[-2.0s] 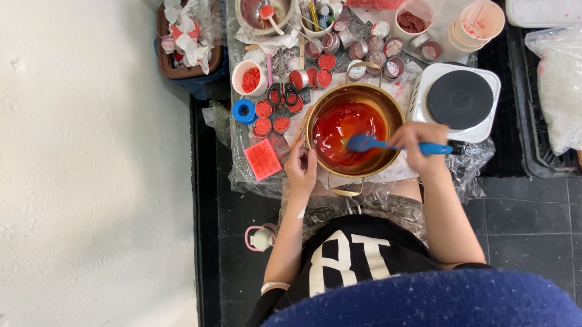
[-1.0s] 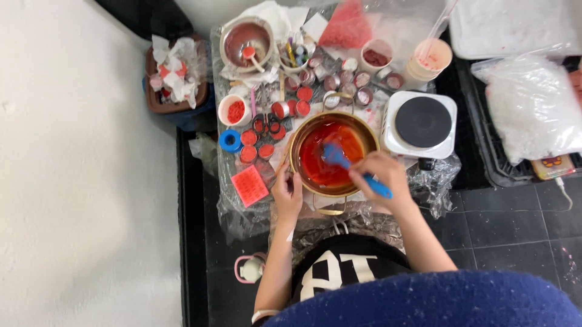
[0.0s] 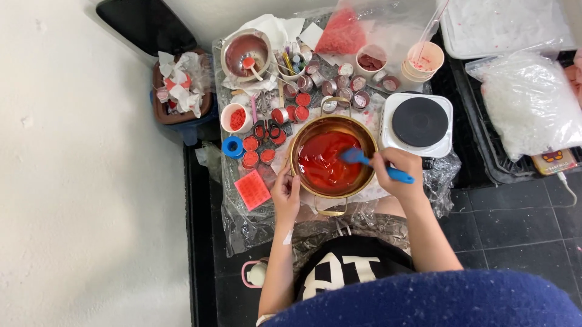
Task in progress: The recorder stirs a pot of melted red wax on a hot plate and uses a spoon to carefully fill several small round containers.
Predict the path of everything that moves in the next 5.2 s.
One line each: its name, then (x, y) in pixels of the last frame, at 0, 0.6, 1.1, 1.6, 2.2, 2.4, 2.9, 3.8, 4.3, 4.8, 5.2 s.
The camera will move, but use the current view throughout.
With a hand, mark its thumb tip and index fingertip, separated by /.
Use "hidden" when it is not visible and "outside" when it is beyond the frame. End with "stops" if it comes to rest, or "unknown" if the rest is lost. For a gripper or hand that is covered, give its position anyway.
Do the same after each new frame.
blue silicone spatula: (376, 166) (364, 183) (371, 165) (354, 174) (365, 159) (362, 173) (365, 158) (355, 175) (369, 163) (354, 164) (381, 155)
right hand: (375, 154)/(377, 164) (363, 175)/(365, 184) (370, 158)/(371, 165) (350, 174)/(360, 178) (363, 153)/(362, 158) (362, 161)/(360, 171) (362, 145)/(361, 154) (354, 165)/(351, 173) (373, 143)/(365, 155) (351, 155)/(351, 162) (381, 143)/(380, 152)

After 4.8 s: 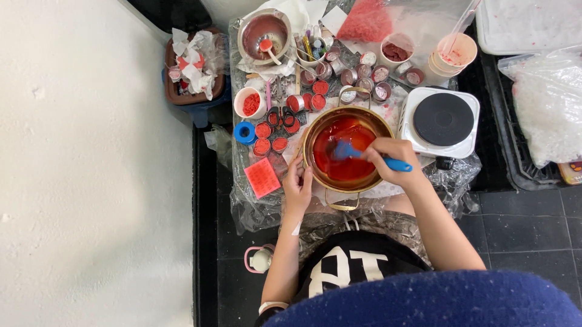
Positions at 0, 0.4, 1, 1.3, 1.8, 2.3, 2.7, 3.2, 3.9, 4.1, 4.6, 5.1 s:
blue silicone spatula: (371, 158) (400, 151) (407, 136) (385, 127) (344, 124) (357, 137) (347, 147) (376, 134) (392, 145) (378, 170) (349, 156) (353, 169)
right hand: (369, 149)/(368, 156) (402, 138)/(399, 148) (409, 135)/(413, 128) (385, 128)/(390, 122) (345, 130)/(342, 121) (365, 133)/(358, 140) (356, 138)/(350, 147) (374, 128)/(373, 132) (390, 143)/(390, 140) (379, 173)/(378, 166) (350, 163)/(348, 159) (351, 174)/(351, 173)

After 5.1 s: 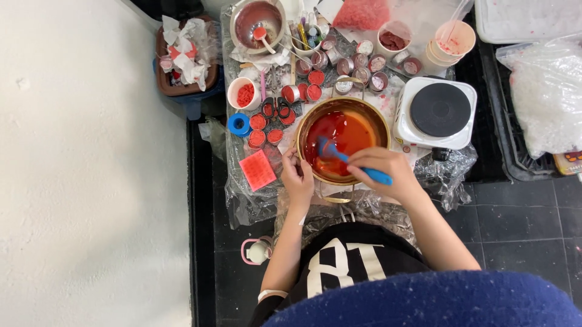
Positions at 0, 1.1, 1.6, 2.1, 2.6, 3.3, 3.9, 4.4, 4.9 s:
blue silicone spatula: (354, 163) (373, 165) (356, 156) (377, 143) (391, 157) (378, 145) (385, 142) (369, 149) (371, 166)
right hand: (351, 168)/(352, 166) (375, 153)/(373, 168) (355, 159)/(355, 161) (378, 138)/(375, 143) (400, 139)/(392, 157) (385, 148)/(386, 147) (389, 139)/(390, 143) (371, 152)/(370, 154) (377, 161)/(372, 165)

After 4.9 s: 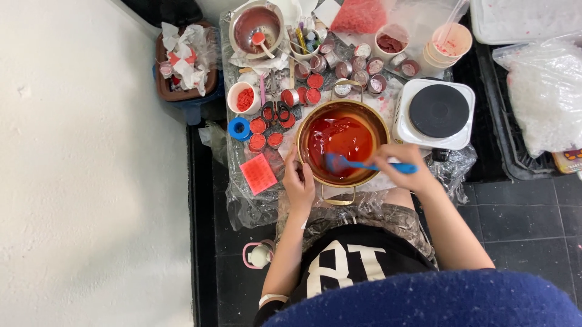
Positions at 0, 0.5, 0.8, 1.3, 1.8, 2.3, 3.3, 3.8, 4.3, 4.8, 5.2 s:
gold metal pot: (344, 144) (343, 144) (345, 143) (348, 142) (345, 144) (335, 144) (427, 116) (449, 118) (453, 111) stops
blue silicone spatula: (369, 166) (382, 162) (368, 161) (368, 164) (361, 160) (382, 151) (479, 145) (470, 143) (466, 127) (473, 130) (473, 130)
small round metal tin: (342, 87) (342, 87) (342, 87) (342, 87) (342, 87) (342, 87) (342, 87) (342, 87) (342, 94) (329, 122) (314, 138)
small round metal tin: hidden hidden hidden hidden hidden hidden hidden hidden hidden (320, 126) (306, 145)
left hand: (305, 163)/(293, 146) (305, 164)/(293, 147) (306, 164)/(294, 147) (308, 168)/(297, 153) (328, 192)/(329, 189) (305, 183)/(299, 174) (347, 131)/(355, 122) (375, 106)/(387, 106) (345, 107)/(341, 83) (331, 135)/(321, 113) (317, 155)/(309, 135)
right hand: (375, 161)/(371, 165) (391, 151)/(385, 158) (371, 163)/(382, 168) (373, 179)/(390, 170) (380, 178)/(382, 170) (405, 161)/(407, 155) (530, 154)/(533, 152) (500, 165)/(509, 161) (497, 176)/(507, 167) (332, 142)/(337, 117) (317, 148)/(314, 132)

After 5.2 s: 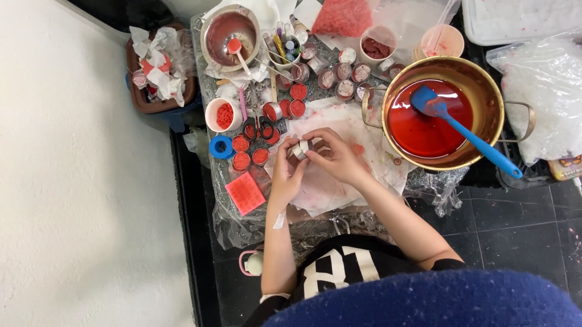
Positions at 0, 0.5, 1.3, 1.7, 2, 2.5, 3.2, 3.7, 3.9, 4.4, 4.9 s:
small round metal tin: (304, 146) (315, 136) (322, 136) stops
small round metal tin: (296, 151) (290, 153) (300, 141) (300, 140) (300, 139) (300, 138) (300, 138) (300, 138) (300, 138) (299, 140) (303, 142)
small round metal tin: (345, 88) (345, 88) (345, 88) (345, 88) (348, 87) (307, 160) stops
small round metal tin: (326, 79) (326, 79) (326, 79) (326, 79) (326, 79) (326, 79) (331, 79) (321, 134) (322, 161) (327, 164) (328, 165)
left hand: (309, 161)/(299, 141) (296, 158)/(283, 145) (309, 149)/(297, 133) (332, 108)/(336, 92) (343, 102)/(341, 92) (305, 174)/(302, 163) (332, 96)/(333, 88) (321, 147)/(317, 140) (324, 172)/(315, 152) (331, 174)/(305, 141) (324, 168)/(305, 144)
right hand: (307, 155)/(304, 138) (316, 145)/(315, 128) (318, 146)/(326, 122) (337, 137)/(335, 123) (338, 134)/(338, 123) (322, 150)/(327, 125) (336, 150)/(337, 125) (336, 150)/(338, 125) (329, 153)/(329, 127) (331, 161)/(328, 136) (325, 163)/(319, 143)

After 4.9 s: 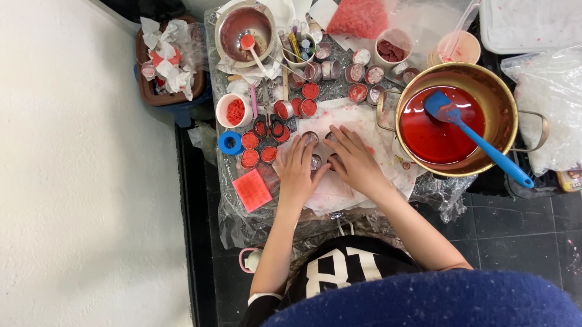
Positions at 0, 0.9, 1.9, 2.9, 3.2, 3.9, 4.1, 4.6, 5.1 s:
white long-handled spoon: (255, 55) (271, 55) (458, 167) (456, 160) (456, 163) (391, 180) (388, 180) (381, 179) (408, 177)
small round metal tin: (332, 137) (341, 129) stops
small round metal tin: (310, 139) hidden (320, 131) (320, 131) (320, 131) (320, 131) (320, 131) (312, 127) (327, 125)
small round metal tin: (314, 163) (314, 163) (314, 163) (314, 163) (314, 163) (314, 163) (314, 163) (319, 149) hidden
small round metal tin: (335, 163) (322, 162) hidden (350, 159) (346, 156) stops
left hand: (330, 165)/(312, 140) (320, 183)/(304, 158) (380, 114)/(377, 95) (354, 171)/(342, 154) (340, 164)/(326, 144) (328, 161)/(317, 141) (330, 162)/(318, 142) (319, 154)/(315, 127) (331, 149)/(335, 123)
right hand: (331, 161)/(326, 140) (279, 76)/(274, 65) (489, 193)/(476, 189) (496, 191)/(483, 188) (500, 196)/(486, 193) (428, 199)/(416, 196) (421, 200)/(409, 198) (408, 205)/(401, 201) (455, 198)/(441, 194)

